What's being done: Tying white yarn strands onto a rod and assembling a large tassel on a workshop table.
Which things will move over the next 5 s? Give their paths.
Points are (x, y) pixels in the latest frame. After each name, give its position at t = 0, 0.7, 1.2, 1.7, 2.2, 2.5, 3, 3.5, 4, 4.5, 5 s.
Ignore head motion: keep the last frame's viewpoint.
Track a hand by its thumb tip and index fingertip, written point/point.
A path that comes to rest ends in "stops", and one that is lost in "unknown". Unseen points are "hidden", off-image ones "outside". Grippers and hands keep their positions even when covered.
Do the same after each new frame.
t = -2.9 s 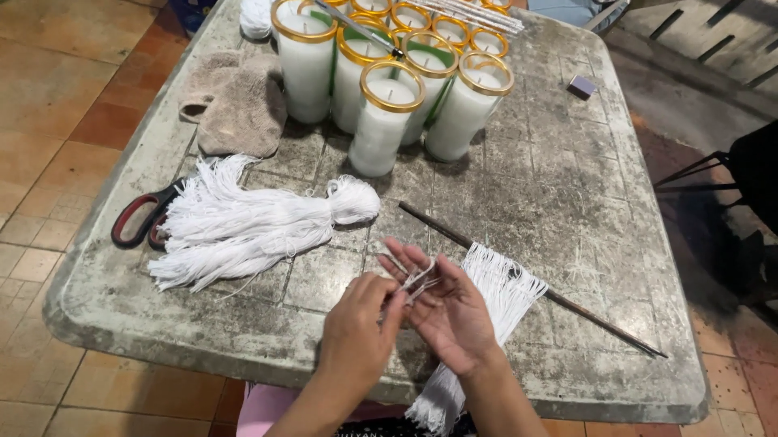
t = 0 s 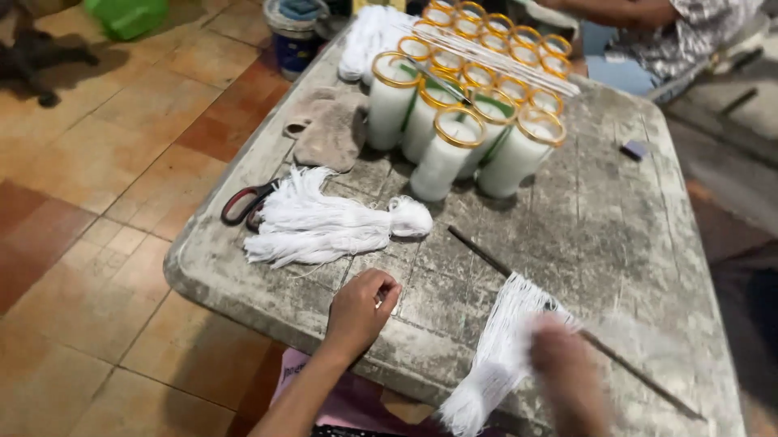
small bunch of white yarn strands: (381, 300) (455, 295) (438, 307) (427, 315) (429, 309) (432, 310) (515, 282) (498, 293) (530, 300) (448, 307) (444, 307)
left hand: (398, 290)/(392, 294) (454, 321)/(456, 343) (399, 253)/(390, 234) (399, 248)/(408, 229) (398, 247)/(406, 228) (396, 244)/(403, 225) (454, 289)/(476, 280) (480, 321)/(481, 310) (375, 304)/(373, 298) (386, 326)/(378, 323) (359, 325)/(350, 327)

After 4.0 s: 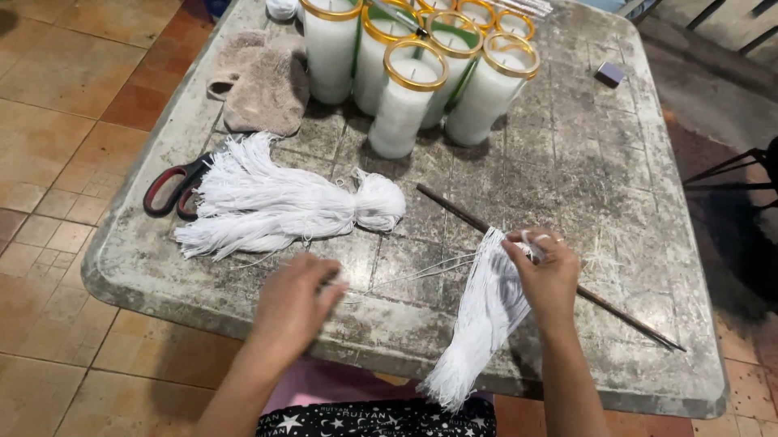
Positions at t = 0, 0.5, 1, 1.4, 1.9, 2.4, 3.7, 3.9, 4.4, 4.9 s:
small bunch of white yarn strands: (515, 257) (426, 277) (422, 277) (403, 291) (407, 279) (526, 245) (430, 285) (441, 300) (452, 295) (439, 295)
left hand: (344, 285)/(341, 277) (360, 305)/(352, 303) (330, 308)/(322, 311) (342, 309)/(334, 304) (370, 288)/(380, 250) (320, 279)/(331, 277) (411, 306)/(417, 308) (413, 300)/(411, 295) (424, 314)/(425, 324) (419, 286)/(414, 284)
right hand: (507, 246)/(511, 240) (380, 310)/(381, 292) (373, 310)/(378, 299) (357, 305)/(355, 294) (387, 292)/(384, 284) (527, 228)/(527, 239) (407, 296)/(399, 290) (428, 311)/(427, 304) (440, 276)/(442, 276) (430, 299)/(431, 296)

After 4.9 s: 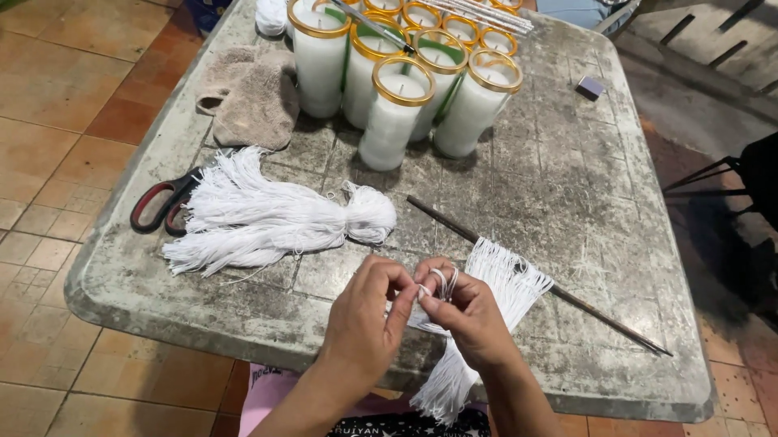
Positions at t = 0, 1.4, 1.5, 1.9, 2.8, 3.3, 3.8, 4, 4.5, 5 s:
small bunch of white yarn strands: (432, 297) (425, 292) (425, 292) (418, 291) (434, 291) (435, 287) (413, 289) (430, 274) (423, 290) (417, 301)
left hand: (412, 289)/(407, 286) (427, 303)/(412, 298) (420, 296)/(413, 300) (397, 279)/(398, 284) (394, 269)/(388, 272) (414, 291)/(403, 284) (404, 271)/(414, 264) (421, 303)/(432, 320) (380, 320)/(382, 347) (360, 220)/(360, 214)
right hand: (423, 301)/(424, 298) (421, 285)/(422, 290) (423, 282)/(427, 296) (426, 279)/(425, 290) (427, 278)/(421, 284) (422, 277)/(421, 268) (437, 278)/(415, 283) (471, 238)/(411, 231) (467, 219)/(453, 226) (374, 247)/(388, 236)

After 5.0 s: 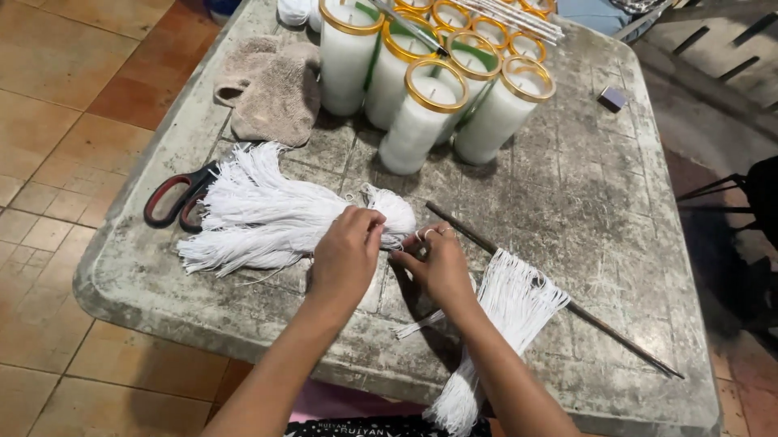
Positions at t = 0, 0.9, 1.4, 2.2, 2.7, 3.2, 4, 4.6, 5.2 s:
small bunch of white yarn strands: (432, 316) (435, 324) (526, 272) (450, 328) (431, 306) (422, 315) (533, 277) (445, 301) (463, 342)
left hand: (381, 231)/(381, 225) (380, 247)/(385, 238) (473, 301)/(494, 331) (354, 318)/(347, 317) (343, 358)/(335, 347) (365, 308)/(371, 299) (370, 313)/(385, 325) (406, 322)/(410, 304) (430, 336)/(433, 327)
right hand: (390, 258)/(405, 246) (434, 354)/(461, 342) (506, 283)/(515, 286) (379, 337)/(385, 314) (388, 299)/(390, 301) (392, 329)/(401, 339) (536, 250)/(533, 263) (419, 311)/(413, 299) (442, 364)/(442, 351)

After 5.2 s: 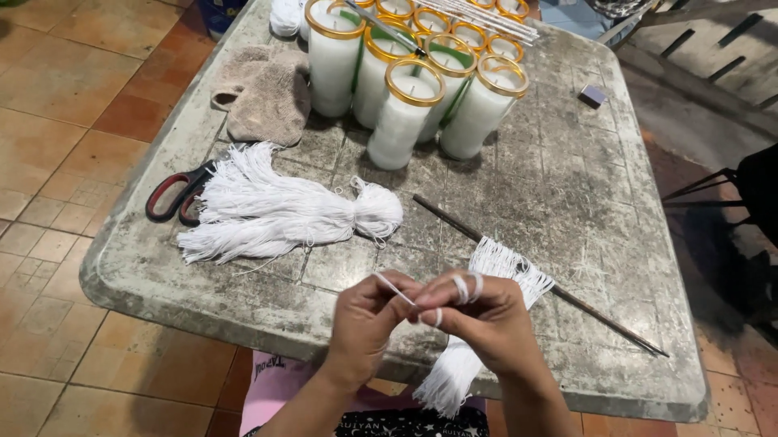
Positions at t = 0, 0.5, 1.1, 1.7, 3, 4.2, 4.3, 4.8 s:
small bunch of white yarn strands: (442, 300) (451, 291) (441, 292) (429, 292) (436, 301) (460, 301) (458, 291) (395, 282)
left hand: (413, 298)/(417, 292) (422, 298)/(420, 292) (422, 284)/(423, 280) (420, 293)/(420, 291) (418, 280)/(408, 275) (420, 331)/(410, 347) (399, 299)/(388, 308) (361, 235)/(366, 210)
right hand: (423, 317)/(422, 305) (435, 286)/(438, 285) (430, 297)/(432, 296) (429, 278)/(430, 286) (435, 284)/(419, 274) (531, 231)/(528, 237) (535, 226)/(532, 235) (371, 253)/(385, 244)

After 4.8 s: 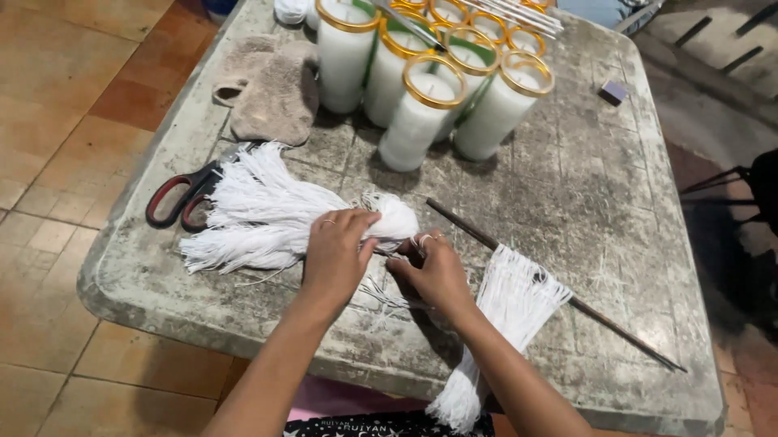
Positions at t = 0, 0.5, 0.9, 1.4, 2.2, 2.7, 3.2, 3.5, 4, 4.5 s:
large tied white yarn bundle: (289, 218) (307, 232) stops
small bunch of white yarn strands: (411, 295) (439, 299) (448, 300) (601, 394) (508, 297) (456, 294) (446, 293) (422, 303) (521, 298) (499, 297)
left hand: (375, 245)/(380, 219) (394, 267)/(414, 252) (392, 272)/(416, 251) (382, 258)/(416, 236) (324, 304)/(336, 285) (382, 304)/(373, 303) (341, 316)/(336, 315) (365, 322)/(357, 318) (385, 296)/(401, 309) (402, 293)/(401, 287)
right hand: (385, 265)/(400, 254) (443, 287)/(441, 288) (457, 313)/(465, 317) (523, 375)/(532, 356) (510, 273)/(513, 263) (399, 327)/(401, 309) (414, 289)/(404, 326) (379, 332)/(372, 311) (525, 253)/(531, 253) (485, 277)/(496, 243)

